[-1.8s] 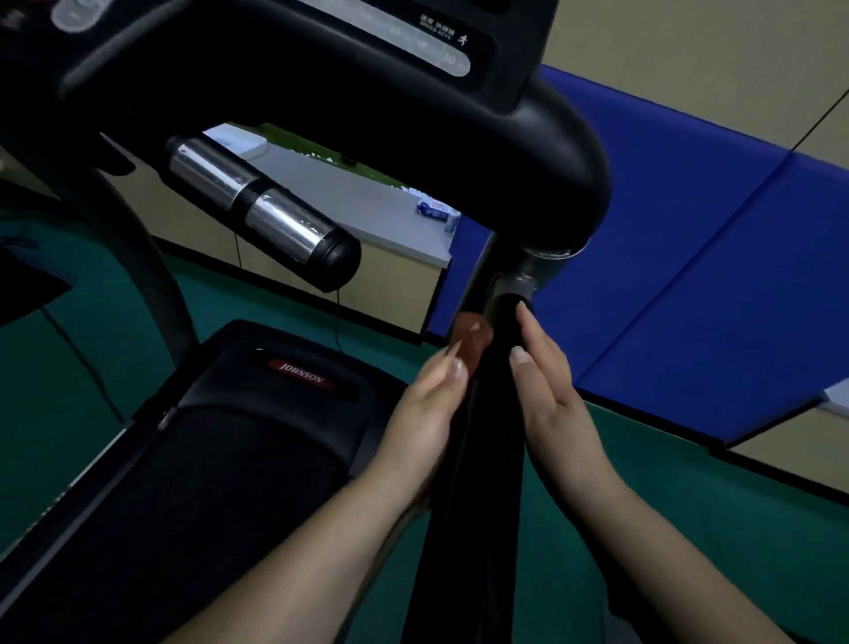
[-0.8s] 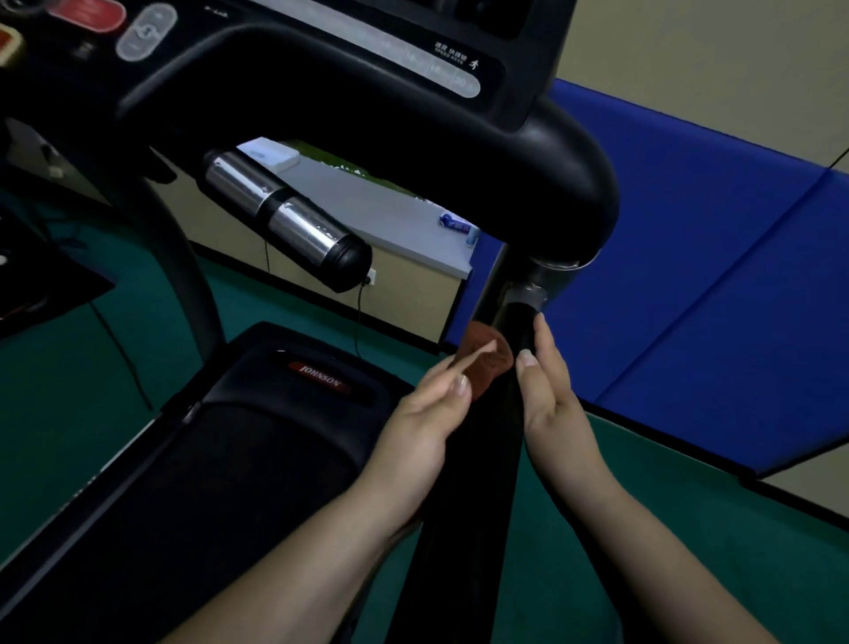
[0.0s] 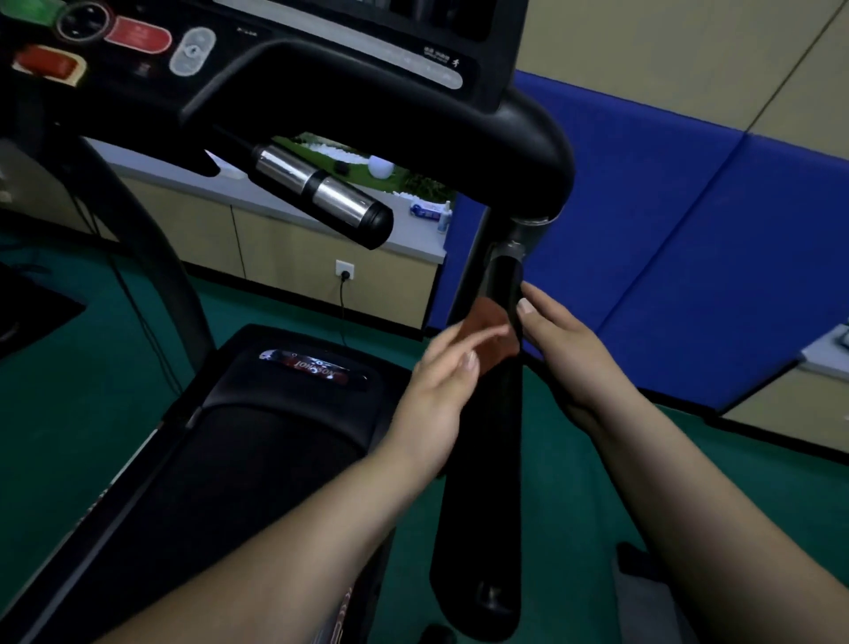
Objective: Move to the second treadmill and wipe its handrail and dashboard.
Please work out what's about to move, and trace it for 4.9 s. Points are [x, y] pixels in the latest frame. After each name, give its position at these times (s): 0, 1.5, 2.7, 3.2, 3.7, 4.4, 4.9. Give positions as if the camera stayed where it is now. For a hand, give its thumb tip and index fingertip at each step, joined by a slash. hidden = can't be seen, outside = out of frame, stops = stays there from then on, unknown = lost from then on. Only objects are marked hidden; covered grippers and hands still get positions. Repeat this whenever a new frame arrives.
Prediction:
reddish-brown rag: [488, 335] [523, 595] [534, 486] [518, 413] [517, 385] [338, 348] [314, 173]
left hand: [480, 351]/[509, 334] [535, 624]/[556, 503] [528, 455]/[559, 455] [517, 390]/[528, 387] [522, 361]/[531, 358] [344, 252]/[355, 214] [303, 139]/[316, 134]
right hand: [516, 301]/[519, 279] [508, 358]/[522, 322] [510, 359]/[522, 322] [529, 374]/[526, 325] [531, 399]/[519, 337] [467, 284]/[471, 233] [379, 256]/[387, 206]

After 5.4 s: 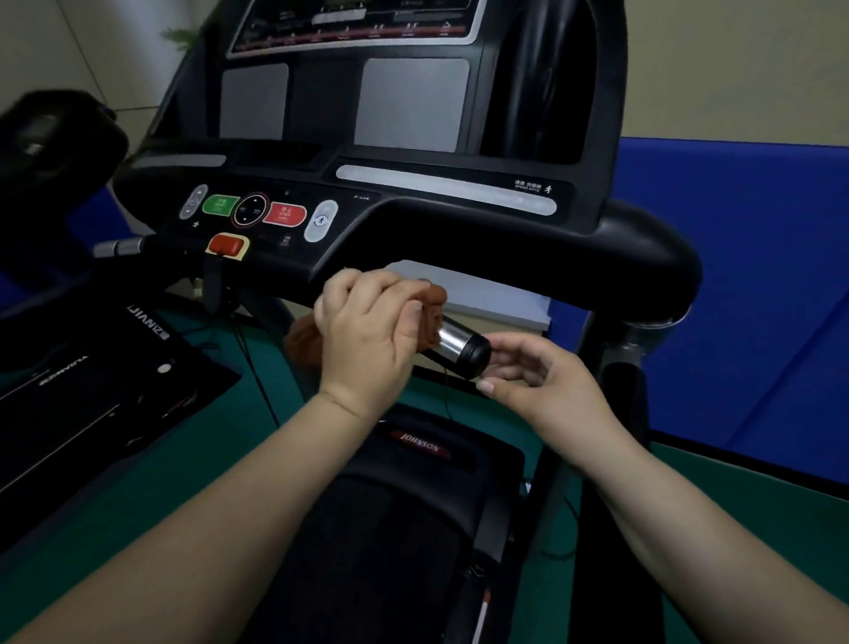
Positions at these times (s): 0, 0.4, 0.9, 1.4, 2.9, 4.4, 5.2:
reddish-brown rag: [424, 312] [433, 316] [483, 351] [417, 310] [384, 478] [414, 364] [461, 321]
left hand: [412, 292]/[425, 284] [423, 294]/[432, 287] [480, 333]/[486, 318] [406, 289]/[420, 280] [356, 361]/[400, 380] [420, 327]/[445, 292] [468, 369]/[504, 340]
right hand: [474, 387]/[476, 342] [480, 385]/[477, 341] [489, 381]/[481, 342] [482, 375]/[480, 341] [413, 402]/[425, 392] [465, 377]/[469, 324] [470, 377]/[466, 339]

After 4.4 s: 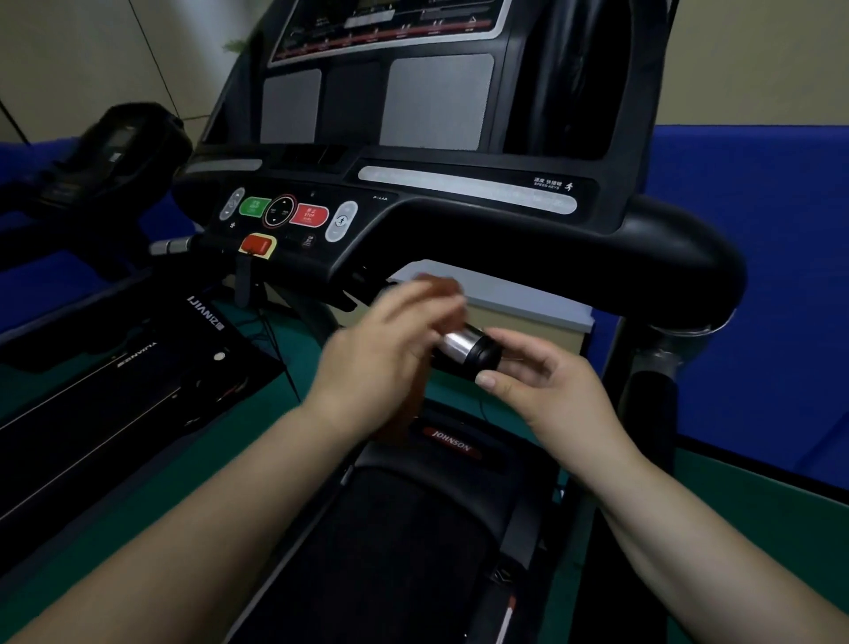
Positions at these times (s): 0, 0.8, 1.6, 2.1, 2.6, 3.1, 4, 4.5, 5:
reddish-brown rag: [422, 365] [468, 324] [378, 354] [372, 358] [387, 365] [395, 371] [395, 372] [402, 377] [421, 380]
left hand: [429, 329]/[456, 293] [474, 373]/[513, 345] [373, 309]/[402, 276] [364, 312]/[392, 273] [380, 302]/[407, 276] [404, 284]/[424, 278] [399, 295]/[427, 275] [410, 304]/[437, 283] [426, 315]/[451, 290]
right hand: [475, 380]/[481, 327] [480, 381]/[476, 341] [479, 375]/[482, 334] [480, 374]/[483, 335] [479, 373]/[482, 332] [477, 373]/[480, 332] [482, 374]/[491, 342] stops

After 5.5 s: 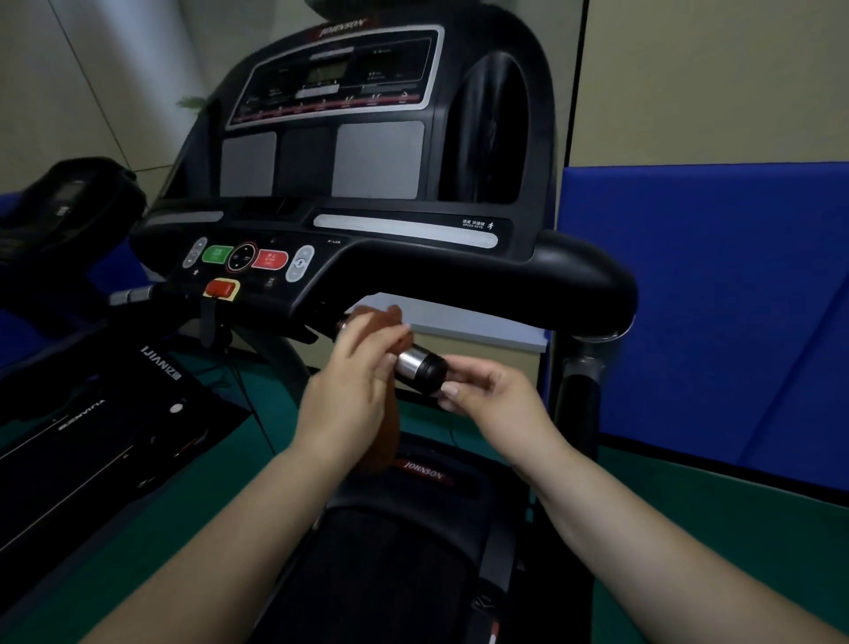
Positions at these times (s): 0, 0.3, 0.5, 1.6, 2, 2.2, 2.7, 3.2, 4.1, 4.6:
reddish-brown rag: [389, 405] [423, 404] [518, 361] [572, 122] [496, 30] [492, 72] [478, 58] [476, 102] [465, 200] [485, 203]
left hand: [391, 354]/[413, 324] [425, 349]/[430, 292] [515, 313]/[497, 293] [472, 169]/[457, 143] [445, 150]/[424, 127] [449, 151]/[428, 130] [442, 157]/[424, 132] [445, 173]/[431, 166] [464, 187]/[440, 181] [456, 206]/[420, 176]
right hand: [446, 390]/[435, 360] [483, 363]/[470, 343] [529, 306]/[489, 306] [552, 109]/[547, 53] [490, 47]/[478, 20] [496, 92]/[477, 76] [482, 73]/[460, 60] [488, 114]/[468, 108] [487, 199]/[474, 201] [501, 200]/[487, 207]

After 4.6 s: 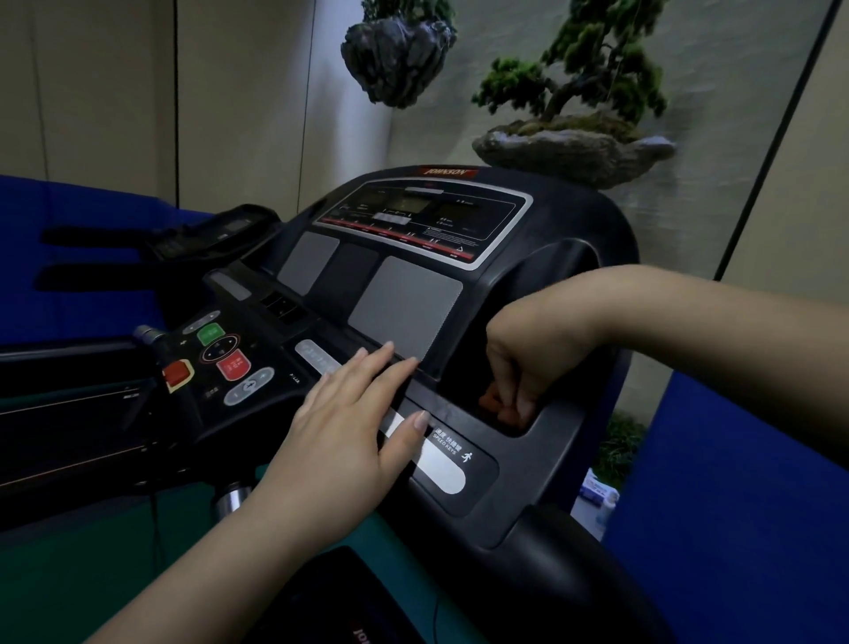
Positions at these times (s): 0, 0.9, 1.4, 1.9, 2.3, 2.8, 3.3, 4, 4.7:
reddish-brown rag: [501, 405] [555, 416] [546, 423] [539, 422] [502, 403] [499, 409] [580, 426] [505, 432] [580, 364]
left hand: [420, 414]/[415, 347] [419, 414]/[414, 350] [421, 413]/[415, 352] [419, 413]/[415, 355] [419, 412]/[414, 352] [417, 413]/[414, 352] [418, 413]/[410, 349] [417, 415]/[386, 336] [419, 414]/[387, 336]
right hand: [521, 412]/[504, 409] [530, 417]/[517, 415] [492, 417]/[535, 426] [502, 395]/[485, 406] [503, 436]/[506, 420] [504, 426]/[494, 411] [474, 410]/[466, 403] [418, 375]/[409, 374] [519, 331]/[500, 328]

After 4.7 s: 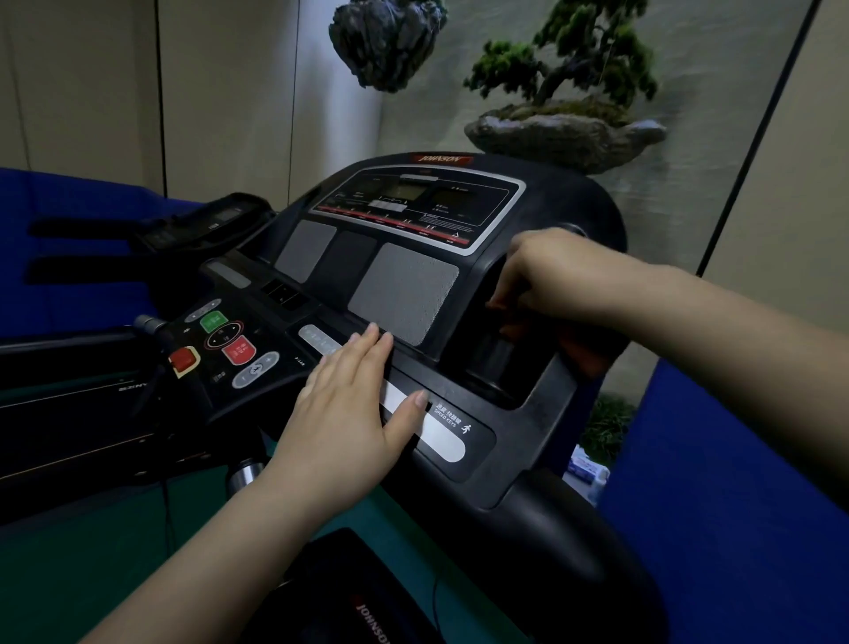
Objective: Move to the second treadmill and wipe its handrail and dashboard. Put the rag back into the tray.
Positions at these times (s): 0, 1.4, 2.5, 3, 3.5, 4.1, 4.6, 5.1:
reddish-brown rag: [570, 343] [578, 378] [550, 268] [579, 371] [518, 402] outside hidden hidden
left hand: [420, 391]/[388, 320] [428, 386]/[410, 326] [431, 383]/[414, 330] [428, 387]/[410, 328] [427, 486]/[408, 396] outside unknown
right hand: [513, 313]/[495, 310] [495, 390]/[491, 385] [515, 236]/[509, 217] [523, 332]/[508, 321] [522, 423]/[501, 404] outside unknown

